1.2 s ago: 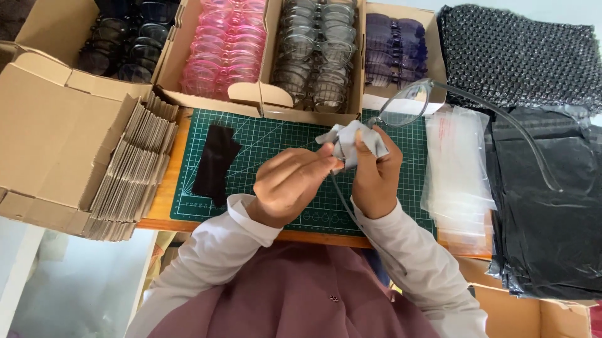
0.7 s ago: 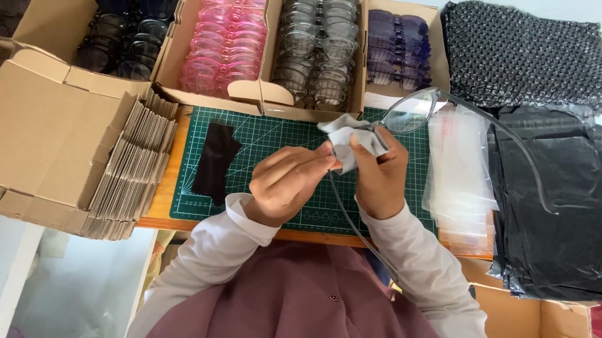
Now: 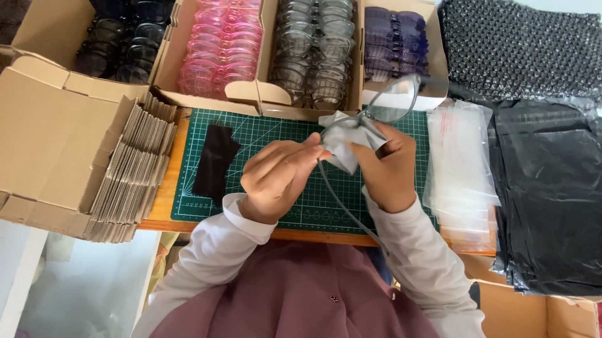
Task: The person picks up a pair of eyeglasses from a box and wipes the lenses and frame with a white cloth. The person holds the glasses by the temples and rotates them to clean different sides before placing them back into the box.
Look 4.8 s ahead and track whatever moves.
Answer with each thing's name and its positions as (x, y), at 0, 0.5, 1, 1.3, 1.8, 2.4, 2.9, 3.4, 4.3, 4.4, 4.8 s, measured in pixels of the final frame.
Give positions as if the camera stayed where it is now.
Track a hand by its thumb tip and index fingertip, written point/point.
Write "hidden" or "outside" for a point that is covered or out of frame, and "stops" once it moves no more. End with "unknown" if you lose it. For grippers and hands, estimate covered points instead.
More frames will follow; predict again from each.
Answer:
gray translucent eyeglasses: (362, 115) (352, 104) (351, 116) (355, 116) (347, 115) (364, 132) (360, 135) (354, 132) (351, 135) stops
light gray cleaning cloth: (350, 140) (371, 141) (362, 205) (335, 201) (367, 186) (414, 93) (420, 94) (481, 87) (405, 104) (414, 99) (472, 95)
left hand: (321, 148)/(326, 146) (310, 134)/(312, 134) (322, 150)/(328, 146) (325, 153)/(329, 152) (318, 151)/(321, 145) (320, 161)/(323, 152) (317, 158)/(322, 152) (310, 151)/(313, 144) (310, 154)/(311, 150) (308, 154)/(309, 145) (308, 151)/(309, 145)
right hand: (351, 140)/(352, 138) (370, 141)/(369, 134) (383, 230)/(378, 179) (343, 197)/(358, 179) (384, 178)/(387, 172) (415, 96)/(410, 103) (406, 101)/(402, 110) (481, 95)/(478, 95) (422, 102)/(414, 113) (438, 106)/(431, 103) (496, 102)/(493, 102)

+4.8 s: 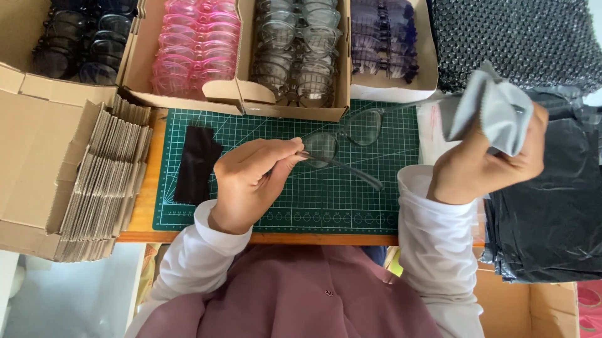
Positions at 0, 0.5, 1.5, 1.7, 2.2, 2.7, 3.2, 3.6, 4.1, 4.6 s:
gray translucent eyeglasses: (340, 134) (337, 134) (352, 100) (352, 105) (367, 101) (355, 91) (343, 121) (347, 102) (350, 149) (330, 141)
light gray cleaning cloth: (491, 111) (388, 120) (307, 171) stops
left hand: (297, 153)/(298, 146) (300, 149)/(297, 138) (281, 83)/(294, 90) (282, 85)/(295, 94) (361, 142)/(350, 134) (329, 123)/(321, 107) (297, 96)/(285, 54) (273, 92)/(277, 81) (281, 101)/(275, 47) (263, 86)/(260, 46)
right hand: (495, 97)/(491, 97) (392, 113)/(409, 139) (435, 93)/(427, 80) (436, 104)/(420, 89) (353, 143)/(370, 130) (372, 127)/(372, 126) (398, 152)/(396, 148) (419, 133)/(417, 128) (420, 110)/(407, 108) (393, 106)/(381, 109)

